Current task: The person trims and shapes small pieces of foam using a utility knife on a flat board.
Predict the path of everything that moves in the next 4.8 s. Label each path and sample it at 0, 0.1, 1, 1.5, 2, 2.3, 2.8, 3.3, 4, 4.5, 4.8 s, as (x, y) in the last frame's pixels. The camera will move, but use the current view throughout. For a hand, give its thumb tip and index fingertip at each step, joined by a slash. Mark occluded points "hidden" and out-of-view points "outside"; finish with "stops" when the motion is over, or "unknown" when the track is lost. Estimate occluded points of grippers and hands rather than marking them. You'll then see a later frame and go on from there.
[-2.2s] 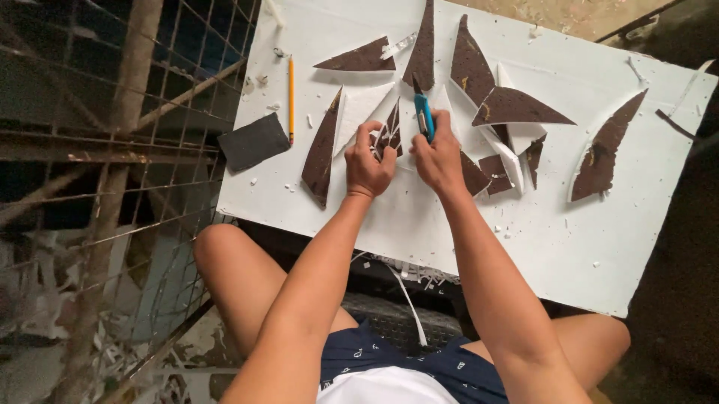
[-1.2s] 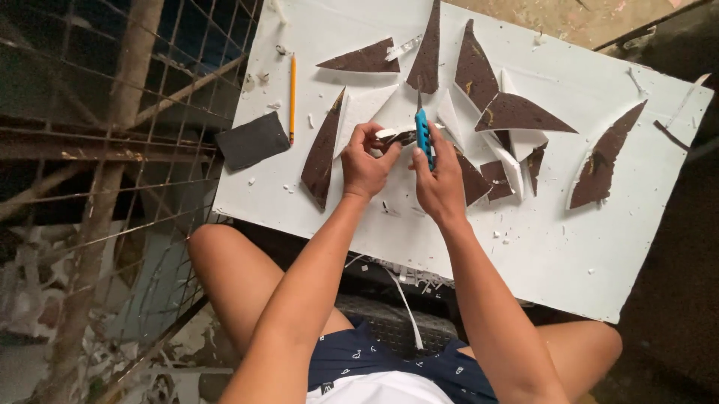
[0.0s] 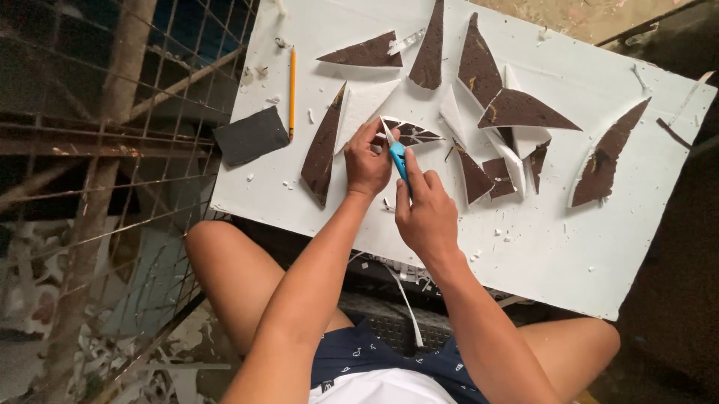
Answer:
blue utility knife: (399, 159) (398, 156) (402, 153) (403, 145) (422, 149) (408, 156) (407, 154) (410, 151) (411, 148) stops
right hand: (403, 182)/(406, 151) (401, 181)/(406, 148) (405, 177)/(412, 147) (405, 167)/(413, 137) (420, 171)/(429, 140) (410, 179)/(416, 149) (410, 176)/(416, 147) (414, 173)/(418, 145) (416, 172)/(420, 144) stops

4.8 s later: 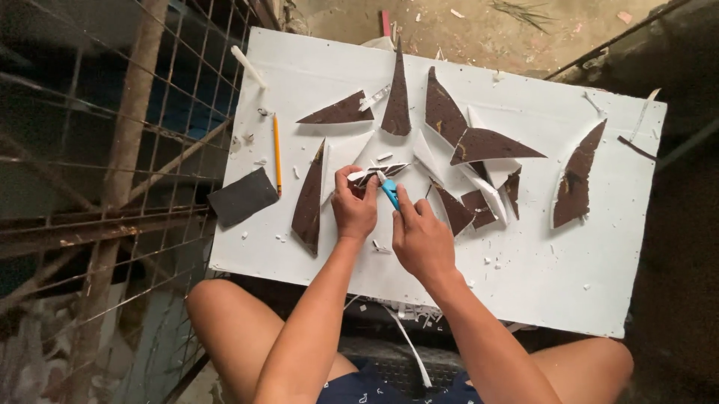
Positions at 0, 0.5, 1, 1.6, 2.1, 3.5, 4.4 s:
blue utility knife: (391, 193) (395, 191) (401, 186) (399, 195) (401, 188) (448, 181) (480, 223)
brown foam piece with carved white grooves: (376, 174) (376, 175) (373, 174) (373, 175) (374, 177) (385, 201) (362, 195)
left hand: (377, 177)/(360, 171) (378, 176)/(360, 173) (374, 176)/(356, 173) (379, 178)/(359, 172) (377, 178)/(360, 172) (374, 205)/(369, 193) (442, 218)/(426, 180)
right hand: (398, 212)/(400, 188) (402, 210)/(403, 185) (405, 206)/(409, 181) (406, 215)/(407, 191) (409, 207)/(410, 183) (429, 188)/(439, 168) (460, 228)/(482, 211)

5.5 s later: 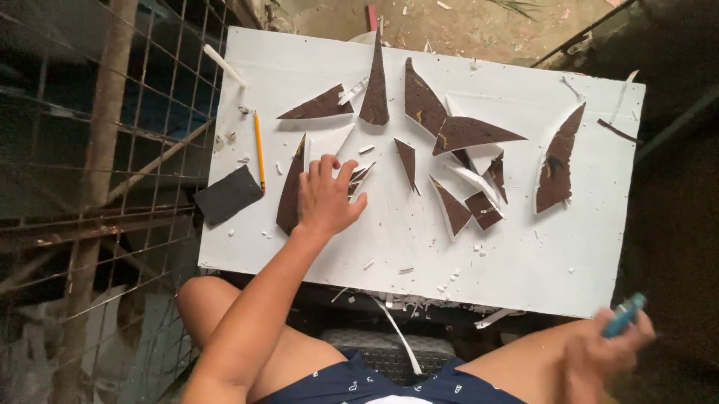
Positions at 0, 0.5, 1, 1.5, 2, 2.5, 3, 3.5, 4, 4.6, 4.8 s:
blue utility knife: (624, 315) (539, 258) (457, 203) (378, 150) (408, 175) (408, 179) (392, 194) (390, 192) (398, 216) (430, 288) (449, 254)
brown foam piece with carved white grooves: (359, 177) (366, 153) (366, 153) (357, 136) (337, 142) stops
brown and white triangular foam piece: (326, 140) (330, 138) (318, 124) (346, 167) (375, 187) (378, 191) stops
left hand: (361, 192)/(354, 165) (329, 162)/(313, 136) (315, 153)/(313, 143) (342, 190)/(336, 171) (371, 202)/(355, 183) (380, 202)/(375, 179) (379, 203)/(378, 177) (380, 202)/(378, 178) (383, 203)/(377, 179) (379, 204)/(374, 178) (370, 205)/(376, 180)

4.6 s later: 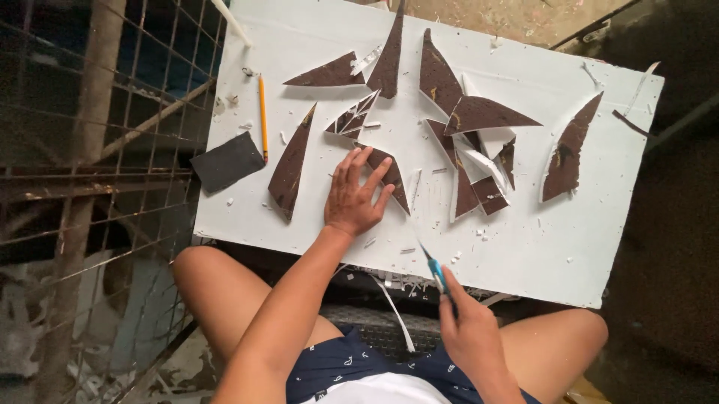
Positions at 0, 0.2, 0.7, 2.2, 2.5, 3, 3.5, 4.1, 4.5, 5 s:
blue utility knife: (438, 275) (462, 243) (433, 223) (413, 187) (448, 198) (421, 172) (413, 153) (405, 146) (403, 140) (403, 151)
brown and white triangular foam piece: (388, 174) (387, 173) (367, 190) (376, 166) (369, 163) (390, 169) (389, 159) stops
left hand: (392, 185)/(390, 158) (383, 185)/(391, 160) (362, 202)/(366, 179) (362, 176)/(376, 163) (374, 181)/(370, 153) (389, 169)/(383, 156) (389, 158)/(384, 139) stops
right hand: (443, 301)/(445, 266) (450, 259)/(459, 242) (430, 238)/(431, 219) (421, 208)/(421, 183) (448, 215)/(450, 190) (425, 190)/(424, 164) (412, 175)/(419, 145) (407, 169)/(411, 137) (405, 168)/(409, 136) (409, 175)/(410, 144)

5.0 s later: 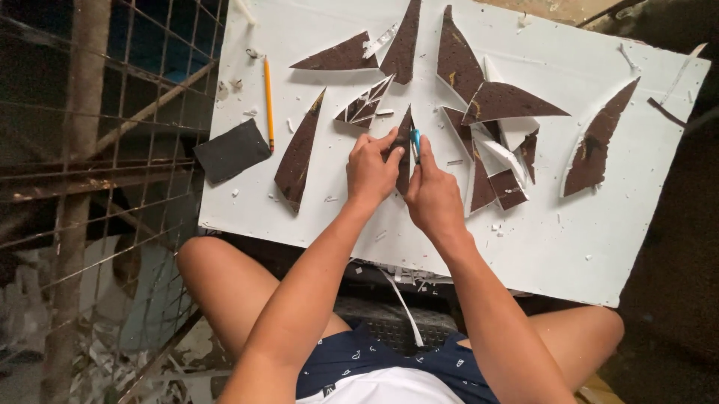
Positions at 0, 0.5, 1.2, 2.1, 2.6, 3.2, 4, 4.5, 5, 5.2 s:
blue utility knife: (416, 145) (416, 177) (438, 271) (453, 275) (458, 131) (469, 137) (428, 174) (422, 179) (419, 172) (418, 172)
brown and white triangular foam piece: (402, 149) (401, 152) (399, 160) (396, 156) (407, 160) (399, 144) (395, 132) (390, 135) stops
left hand: (400, 151)/(395, 130) (400, 151)/(393, 131) (396, 160)/(397, 139) (410, 168)/(392, 136) (409, 177)/(396, 144) (384, 148)/(381, 133) (377, 140)/(376, 126) (386, 139)/(379, 132) stops
right hand: (421, 171)/(423, 137) (421, 203)/(420, 168) (440, 296)/(443, 259) (430, 290)/(443, 286) (424, 143)/(443, 140) (438, 144)/(452, 146) (431, 184)/(430, 162) (426, 187)/(423, 165) (423, 179)/(420, 160) (422, 180)/(419, 160)

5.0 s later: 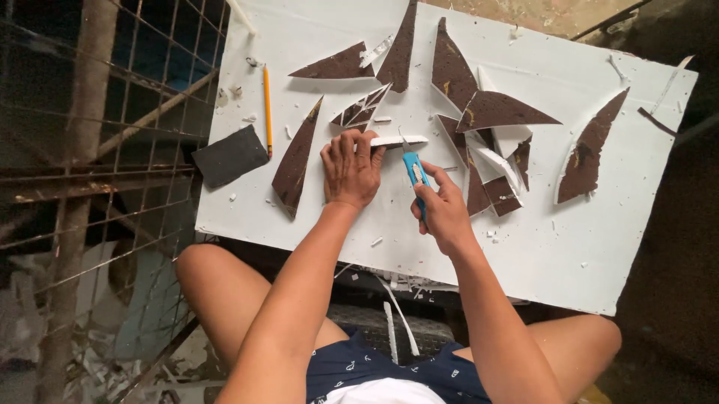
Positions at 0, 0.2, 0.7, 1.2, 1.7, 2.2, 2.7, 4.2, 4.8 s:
blue utility knife: (416, 177) (415, 177) (416, 181) (413, 182) (411, 177) (460, 182) (419, 219) (396, 175) (397, 177)
right hand: (420, 184)/(417, 166) (419, 185)/(416, 165) (420, 192)/(418, 171) (421, 207)/(416, 165) (419, 204)/(413, 164) (458, 195)/(464, 164) (424, 220)/(425, 199) (402, 188)/(400, 162) (407, 206)/(399, 163)

